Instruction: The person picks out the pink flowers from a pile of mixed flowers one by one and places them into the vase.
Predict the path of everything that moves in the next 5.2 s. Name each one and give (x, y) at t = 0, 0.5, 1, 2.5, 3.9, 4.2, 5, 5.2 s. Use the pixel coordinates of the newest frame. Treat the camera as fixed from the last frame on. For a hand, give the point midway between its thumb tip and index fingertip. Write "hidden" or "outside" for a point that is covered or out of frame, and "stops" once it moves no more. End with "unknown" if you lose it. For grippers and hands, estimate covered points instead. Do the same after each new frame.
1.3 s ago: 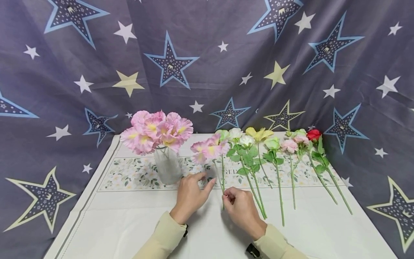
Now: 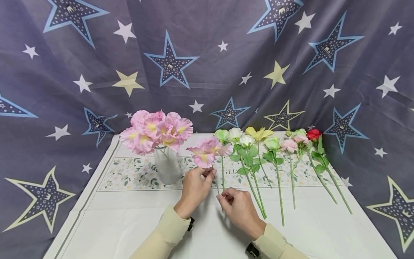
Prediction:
pink iris flower: (208, 155) (211, 156) (202, 156) (154, 137) (157, 136) (158, 135) (158, 140) (158, 141)
left hand: (210, 171) (205, 171) (194, 167) (152, 148) (150, 149) (152, 147) (160, 150) (160, 154)
right hand: (214, 196) (220, 187) (227, 182) (231, 180) stops

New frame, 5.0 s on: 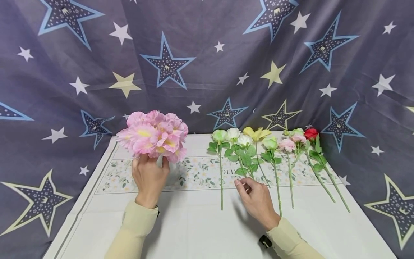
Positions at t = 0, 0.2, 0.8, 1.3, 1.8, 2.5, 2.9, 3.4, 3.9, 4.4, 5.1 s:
left hand: (158, 151) (158, 155) (167, 164) (176, 169) (186, 177) (193, 185) stops
right hand: (230, 182) (230, 182) (231, 180) (233, 181) (235, 181) (242, 179) (253, 174) (269, 168) (283, 169) (286, 180) (290, 182)

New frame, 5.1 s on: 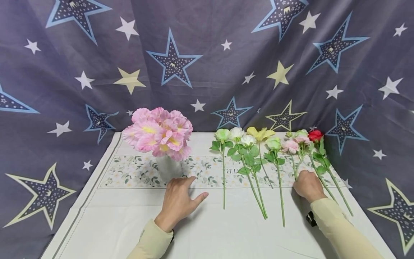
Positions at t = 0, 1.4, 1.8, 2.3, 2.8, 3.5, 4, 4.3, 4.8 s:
light pink peony sprig: (294, 150) (289, 134) (285, 131) (277, 129) (267, 127) (253, 127) (243, 128) (237, 129) (228, 130)
left hand: (196, 185) (199, 185) (199, 185) (199, 185) (201, 186) (201, 185) (202, 185) (203, 184) (206, 182)
right hand: (293, 183) (285, 174) (281, 173) (273, 173) (263, 173) (251, 175) (242, 178) (237, 180) (231, 181)

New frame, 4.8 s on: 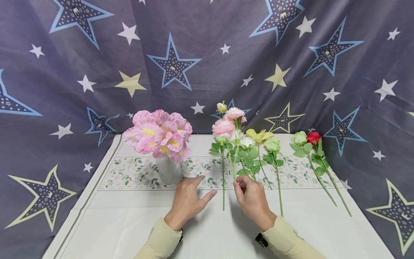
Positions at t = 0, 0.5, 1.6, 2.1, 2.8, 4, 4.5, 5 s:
light pink peony sprig: (227, 131) (220, 132) (216, 134) (216, 132) (203, 133) (157, 113) (140, 101) (145, 107)
left hand: (206, 183) (212, 178) (219, 179) (216, 177) (199, 169) (160, 146) (151, 133) (155, 133)
right hand: (230, 182) (224, 184) (219, 186) (220, 183) (229, 179) (234, 177) stops

